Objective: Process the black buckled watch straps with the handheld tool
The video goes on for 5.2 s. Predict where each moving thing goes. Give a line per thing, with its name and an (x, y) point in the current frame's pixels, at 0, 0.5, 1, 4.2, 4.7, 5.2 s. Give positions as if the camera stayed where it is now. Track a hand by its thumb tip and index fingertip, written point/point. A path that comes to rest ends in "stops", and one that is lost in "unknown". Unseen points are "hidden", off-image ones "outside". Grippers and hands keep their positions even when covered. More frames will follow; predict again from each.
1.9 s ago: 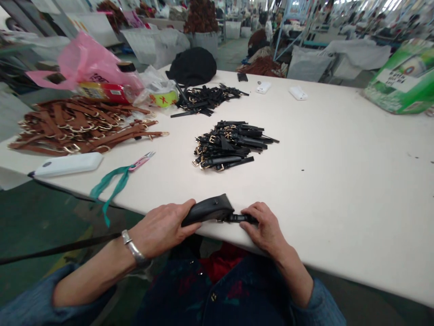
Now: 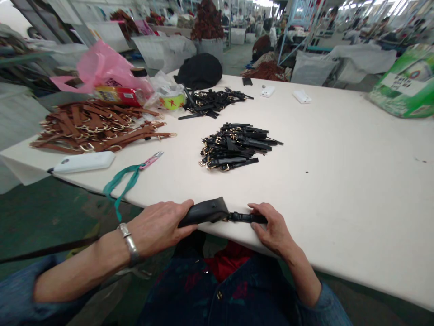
black electric trimmer: (202, 212) (204, 218) (204, 216) hidden (182, 214) (182, 224)
black buckled watch strap: (251, 217) (252, 218) (246, 216) (346, 195) stops
black buckled watch strap: hidden hidden hidden hidden (236, 174) (239, 210)
pile of black buckled straps: (236, 147) (236, 147) (236, 147) (237, 171) (236, 161) (236, 161)
right hand: (257, 226)/(249, 207) (254, 223)/(250, 216) (243, 220)/(239, 216) (226, 138)/(233, 134) (230, 171)/(237, 167) (232, 213)/(229, 204)

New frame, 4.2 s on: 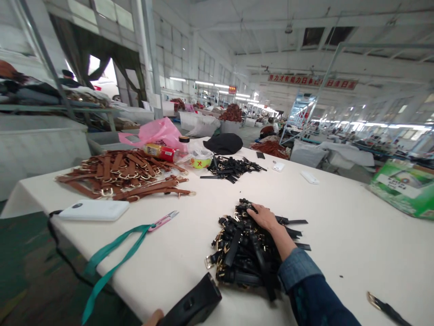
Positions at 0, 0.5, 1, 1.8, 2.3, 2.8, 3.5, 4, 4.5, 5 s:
black electric trimmer: hidden (185, 324) outside outside outside outside outside outside outside outside
black buckled watch strap: hidden (261, 262) outside outside outside outside outside outside outside outside
pile of black buckled straps: (252, 249) (258, 240) stops
right hand: (248, 209)/(253, 204) (255, 257)/(262, 251) outside/(258, 322) outside outside outside outside outside outside outside

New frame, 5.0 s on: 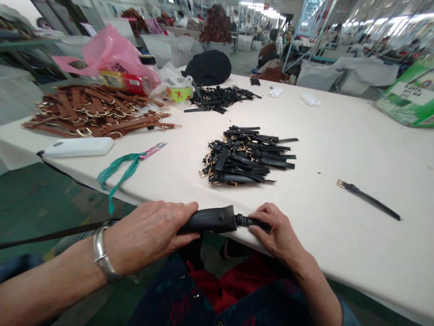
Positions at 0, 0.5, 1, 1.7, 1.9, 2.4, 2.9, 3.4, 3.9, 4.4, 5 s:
black electric trimmer: (206, 221) (206, 219) (209, 210) (228, 219) (233, 214) (216, 208) (221, 204) (211, 219) (222, 223) (233, 233) (231, 228)
black buckled watch strap: (259, 223) (259, 223) (260, 221) (266, 227) (267, 228) (265, 226) (265, 226) (263, 227) (268, 229) (273, 226) (272, 226)
left hand: (197, 233)/(191, 224) (195, 232)/(188, 224) (200, 223)/(191, 215) (220, 229)/(215, 217) (227, 221)/(222, 210) (208, 220)/(202, 209) (215, 217)/(205, 209) (199, 232)/(191, 224) (212, 239)/(204, 229) (225, 246)/(219, 236) (219, 242)/(212, 234)
right hand: (254, 227)/(249, 220) (255, 226)/(249, 219) (255, 226)/(251, 217) (258, 229)/(256, 223) (260, 232)/(256, 224) (261, 229)/(256, 222) (260, 229)/(258, 224) (262, 231)/(256, 228) (262, 233)/(259, 231) (262, 226)/(258, 224) (262, 228)/(259, 228)

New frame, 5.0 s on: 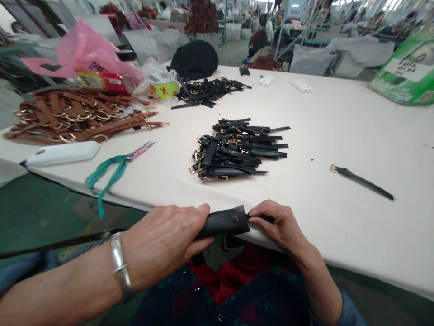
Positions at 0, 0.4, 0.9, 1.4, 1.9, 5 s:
black electric trimmer: (220, 223) (204, 213) (225, 212) (192, 222) (205, 215) (193, 221)
black buckled watch strap: (263, 217) (260, 219) (262, 219) (253, 220) (256, 217) (364, 181)
left hand: (207, 237)/(201, 230) (194, 229)/(183, 222) (219, 223)/(208, 214) (179, 236)/(171, 229) (196, 230)/(188, 223) (182, 236)/(181, 228)
right hand: (253, 220)/(250, 220) (254, 223)/(250, 218) (254, 223)/(247, 215) (254, 225)/(248, 216) (253, 224)/(251, 218) (236, 179)/(229, 170)

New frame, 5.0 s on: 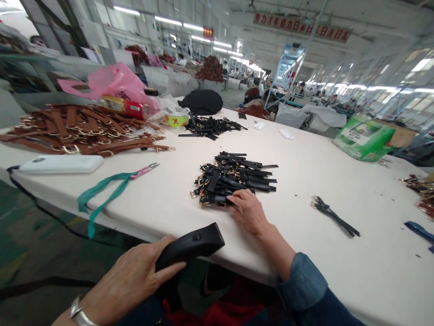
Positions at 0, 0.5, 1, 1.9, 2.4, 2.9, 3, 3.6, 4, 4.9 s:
black electric trimmer: (192, 245) (190, 248) (193, 246) (197, 243) (197, 240) (197, 237) (194, 238) (189, 240) (194, 243) (205, 239)
black buckled watch strap: (237, 203) (238, 216) (256, 238) (255, 238) (256, 242) (254, 237) (254, 238) (251, 237) (252, 237) (254, 241)
right hand: (235, 206)/(229, 197) (249, 221)/(237, 215) (256, 247)/(250, 226) (238, 232)/(238, 234) (231, 228)/(239, 233) (230, 231)/(234, 233) (229, 234)/(233, 235) (233, 236)/(231, 236) (231, 239)/(232, 235) (242, 245)/(236, 237)

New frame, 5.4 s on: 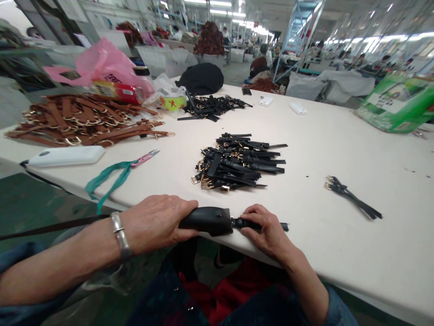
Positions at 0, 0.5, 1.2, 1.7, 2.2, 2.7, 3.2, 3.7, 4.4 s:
black electric trimmer: (205, 219) (212, 222) (209, 227) (209, 226) (217, 225) (218, 225) (216, 225) (216, 224) (214, 222)
left hand: (195, 229)/(191, 220) (201, 230)/(199, 222) (200, 237)/(195, 228) (200, 237)/(194, 229) (209, 234)/(203, 227) (207, 235)/(201, 228) (205, 237)/(201, 228) (205, 235)/(200, 227) (205, 231)/(198, 224)
right hand: (246, 230)/(239, 222) (247, 229)/(240, 222) (247, 230)/(239, 220) (246, 225)/(241, 221) (248, 222)/(242, 220) (249, 221)/(242, 220) (251, 229)/(246, 221) (265, 229)/(259, 222) (261, 229)/(254, 220)

